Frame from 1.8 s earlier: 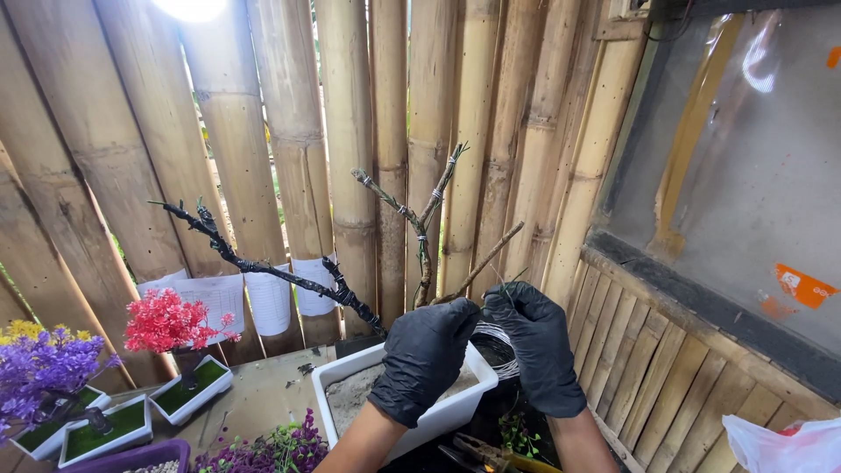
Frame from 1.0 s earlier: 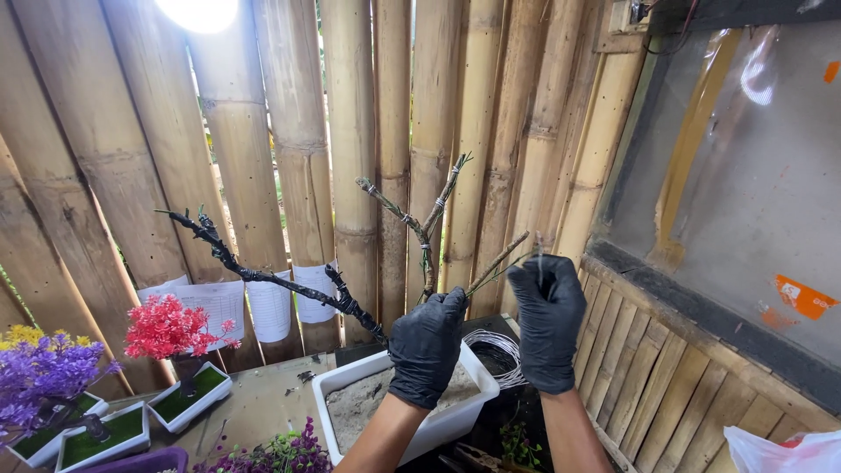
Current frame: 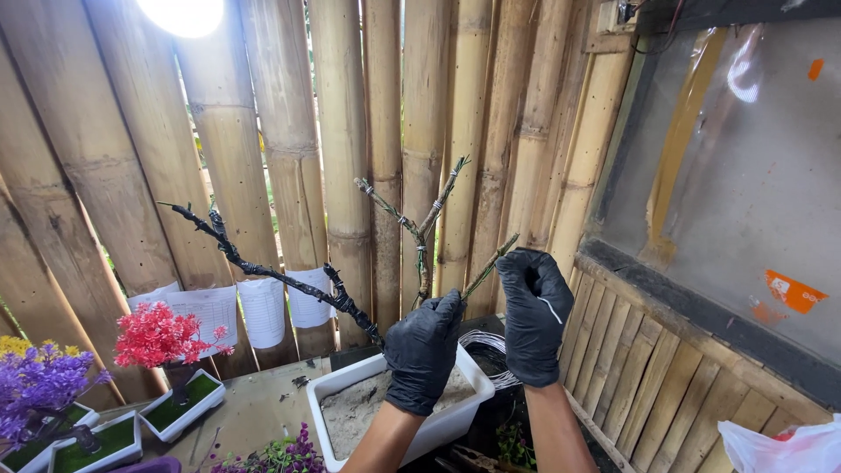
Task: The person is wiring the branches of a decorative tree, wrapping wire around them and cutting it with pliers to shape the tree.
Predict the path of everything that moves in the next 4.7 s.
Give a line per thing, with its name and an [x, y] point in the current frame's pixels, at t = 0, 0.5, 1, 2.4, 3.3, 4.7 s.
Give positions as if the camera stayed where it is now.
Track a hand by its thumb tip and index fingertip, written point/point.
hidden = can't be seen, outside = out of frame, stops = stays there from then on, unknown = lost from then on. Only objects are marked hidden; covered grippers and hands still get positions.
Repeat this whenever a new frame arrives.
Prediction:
short white tie wire: [547, 305] [539, 301] [538, 303] [535, 309] stops
left hand: [461, 307]/[459, 294] [462, 306]/[460, 303] [456, 321]/[466, 294] [451, 324]/[454, 296] [447, 331]/[457, 301] [471, 309]/[465, 291]

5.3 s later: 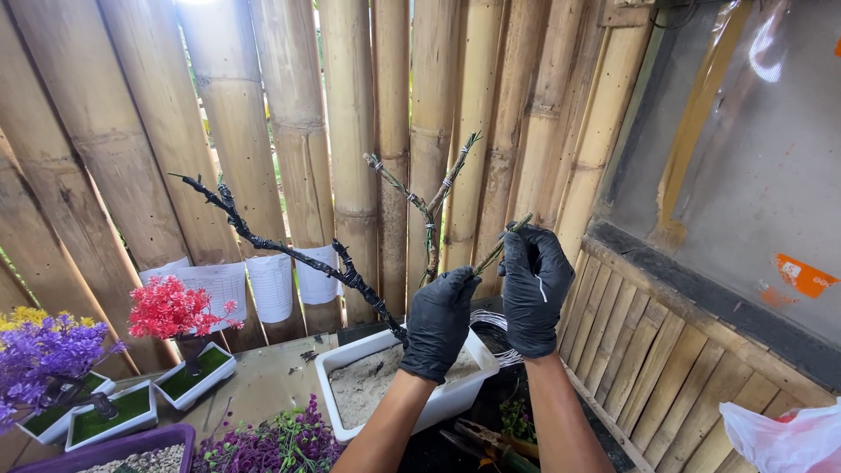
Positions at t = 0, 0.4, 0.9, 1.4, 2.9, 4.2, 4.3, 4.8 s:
short white tie wire: [540, 285] [545, 283] [543, 285] [551, 282] [572, 291] [476, 273] stops
right hand: [507, 230]/[506, 239] [507, 231]/[509, 233] [508, 229]/[511, 232] [512, 231]/[515, 232] [529, 245]/[546, 239] [479, 279]/[490, 292] [482, 279]/[490, 287] [484, 283]/[485, 278]

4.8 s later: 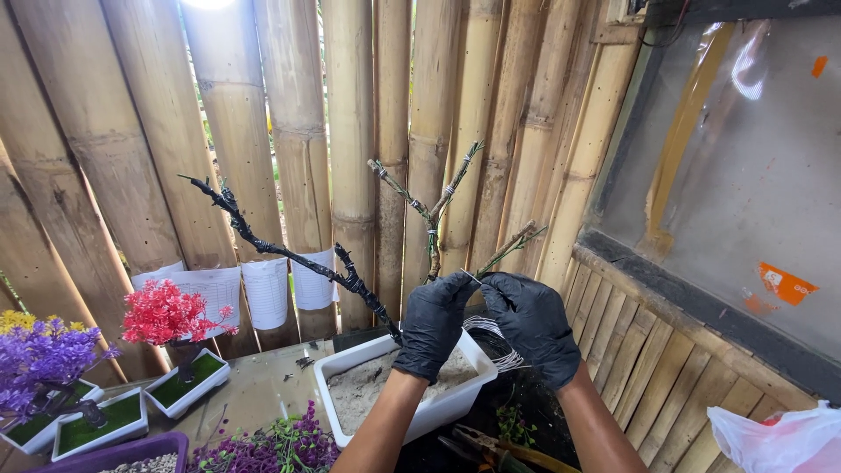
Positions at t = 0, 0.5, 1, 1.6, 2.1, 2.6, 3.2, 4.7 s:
left hand: [476, 284]/[475, 281] [474, 280]/[475, 278] [474, 280]/[475, 276] [476, 280]/[475, 275] [477, 280]/[476, 273] [478, 280]/[477, 273] [473, 281]/[472, 244] [473, 283]/[476, 242]
right hand: [482, 288]/[483, 283] [480, 283]/[482, 280] [480, 282]/[479, 280] [487, 270]/[493, 275] stops

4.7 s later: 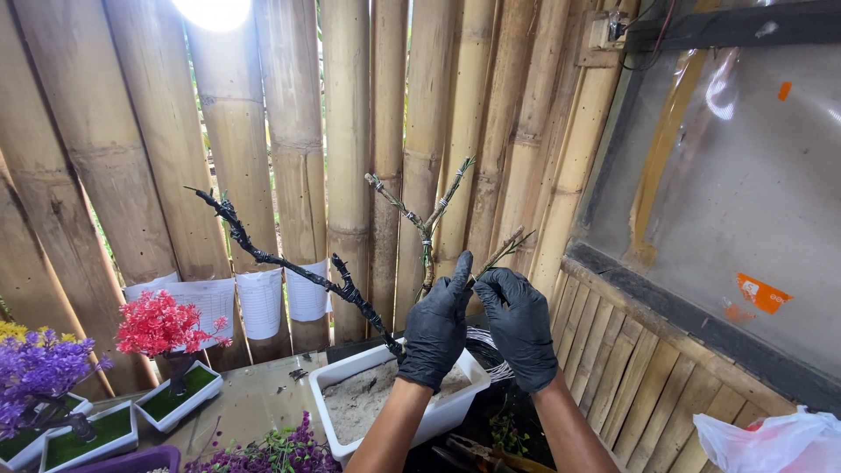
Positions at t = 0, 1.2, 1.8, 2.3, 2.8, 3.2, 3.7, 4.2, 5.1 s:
left hand: [466, 293]/[469, 253] [468, 306]/[476, 264] [461, 311]/[475, 268] [463, 302]/[474, 268] [460, 286]/[472, 262] [473, 280]/[478, 282] [472, 279]/[477, 283] [473, 281]/[479, 285] [470, 275]/[477, 274]
right hand: [477, 282]/[481, 284] [473, 275]/[478, 267] [476, 273]/[499, 245] [467, 278]/[479, 281] [467, 279]/[474, 281] [469, 277]/[477, 269] [466, 278]/[478, 273] [467, 275]/[477, 274] [486, 276]/[491, 272]

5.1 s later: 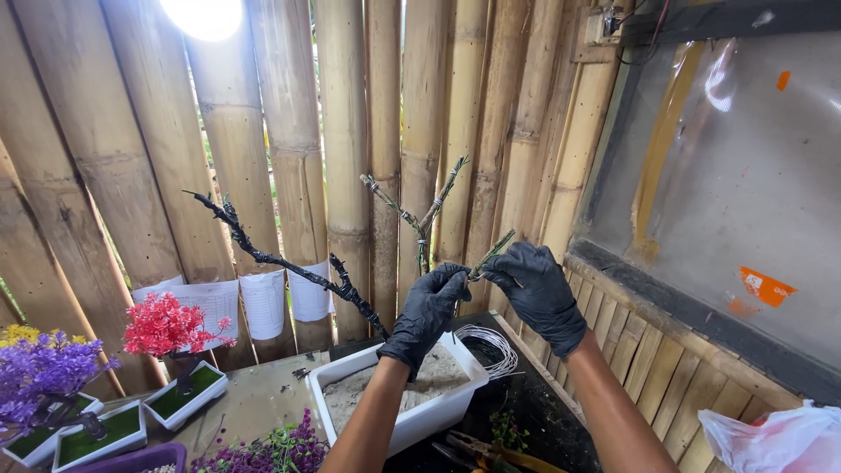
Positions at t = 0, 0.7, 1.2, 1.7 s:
right hand: [482, 273]/[487, 268] [479, 266]/[478, 262] [474, 256]/[469, 256] [496, 293]/[501, 278]

